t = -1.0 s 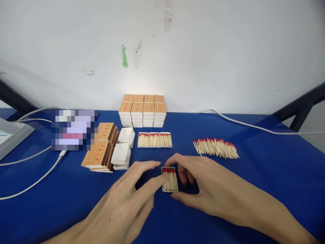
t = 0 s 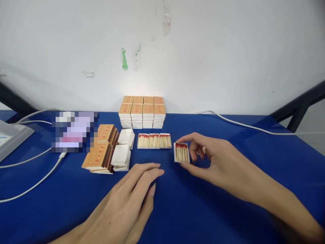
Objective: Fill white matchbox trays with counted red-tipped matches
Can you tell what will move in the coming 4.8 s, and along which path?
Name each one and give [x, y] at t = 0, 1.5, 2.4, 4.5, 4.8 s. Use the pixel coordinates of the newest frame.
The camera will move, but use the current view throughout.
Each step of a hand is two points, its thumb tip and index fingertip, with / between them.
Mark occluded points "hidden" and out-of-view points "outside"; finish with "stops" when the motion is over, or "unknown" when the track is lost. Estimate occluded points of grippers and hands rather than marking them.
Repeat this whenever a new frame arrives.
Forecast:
white tray filled with matches: [182, 153] [176, 141] stops
empty white matchbox tray: [120, 154] [120, 154] [120, 154] [153, 158] [163, 193]
left hand: [150, 186]/[166, 169] [152, 190]/[169, 178] [152, 190]/[167, 176] [152, 208]/[172, 203] [159, 207]/[173, 179]
right hand: [181, 162]/[178, 147] [175, 148]/[171, 136] [174, 148]/[170, 136] [159, 165]/[161, 171] [171, 193]/[167, 197]

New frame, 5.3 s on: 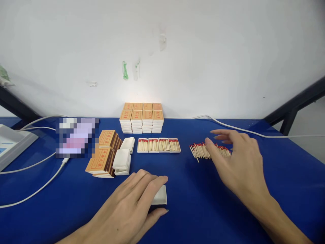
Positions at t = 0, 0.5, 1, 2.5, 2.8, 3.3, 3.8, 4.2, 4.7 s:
left hand: [164, 204]/[168, 180] [166, 209]/[166, 180] [165, 207]/[166, 180] [160, 202]/[167, 181] [160, 202]/[166, 181] [161, 201]/[167, 180] [158, 200]/[167, 182] stops
right hand: [206, 139]/[211, 134] [192, 148]/[223, 135] [193, 148]/[213, 135] [230, 138]/[224, 138] [225, 140]/[219, 139] [218, 145]/[215, 143] [194, 153]/[194, 160] [196, 157]/[196, 165] [182, 164]/[187, 175]

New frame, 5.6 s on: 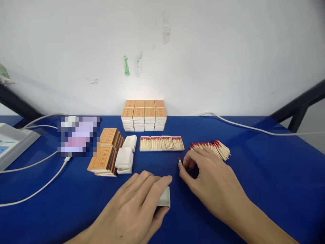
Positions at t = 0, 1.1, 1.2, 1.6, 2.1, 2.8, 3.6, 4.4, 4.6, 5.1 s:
red-tipped match: hidden hidden hidden hidden hidden hidden [193, 152] [185, 163] [185, 166] [185, 167]
right hand: [183, 162]/[190, 172] [187, 160]/[193, 168] [186, 161]/[192, 169] [186, 162]/[191, 171] [184, 163]/[189, 173] [186, 157]/[188, 166] [198, 152]/[199, 158] [188, 165]/[193, 175] [186, 164]/[194, 176] [187, 164]/[191, 173]

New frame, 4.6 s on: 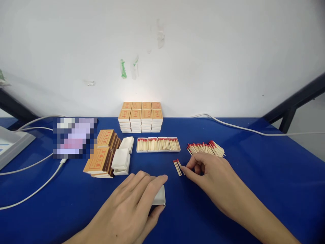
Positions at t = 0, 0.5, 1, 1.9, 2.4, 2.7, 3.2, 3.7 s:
red-tipped match: hidden hidden [191, 153] [182, 165] stops
red-tipped match: hidden hidden hidden hidden hidden hidden [189, 153] [184, 160]
right hand: [182, 165]/[189, 176] [182, 164]/[186, 173] [197, 154]/[196, 157] [191, 169]/[189, 174] [186, 165]/[186, 170] [191, 159]/[191, 157] [197, 157]/[197, 161] [193, 162]/[195, 166]

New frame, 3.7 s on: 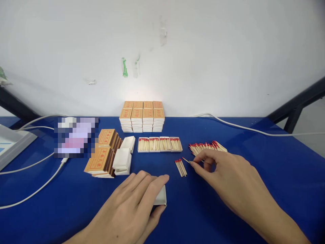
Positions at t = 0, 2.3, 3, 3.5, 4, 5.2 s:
right hand: [195, 163]/[197, 166] [199, 162]/[201, 168] [194, 148]/[199, 160] [195, 154]/[196, 156] [196, 161]/[195, 165] [185, 159]/[192, 173]

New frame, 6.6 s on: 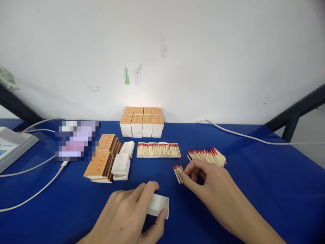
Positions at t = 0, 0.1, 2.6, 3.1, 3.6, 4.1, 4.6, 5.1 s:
empty white matchbox tray: [158, 205] [158, 206] [158, 214] stops
right hand: [178, 170]/[186, 182] [177, 170]/[186, 182] [194, 160]/[192, 164] [194, 161]/[194, 168] [193, 165]/[194, 172] [185, 173]/[189, 181] [193, 158]/[193, 163] [197, 160]/[195, 164]

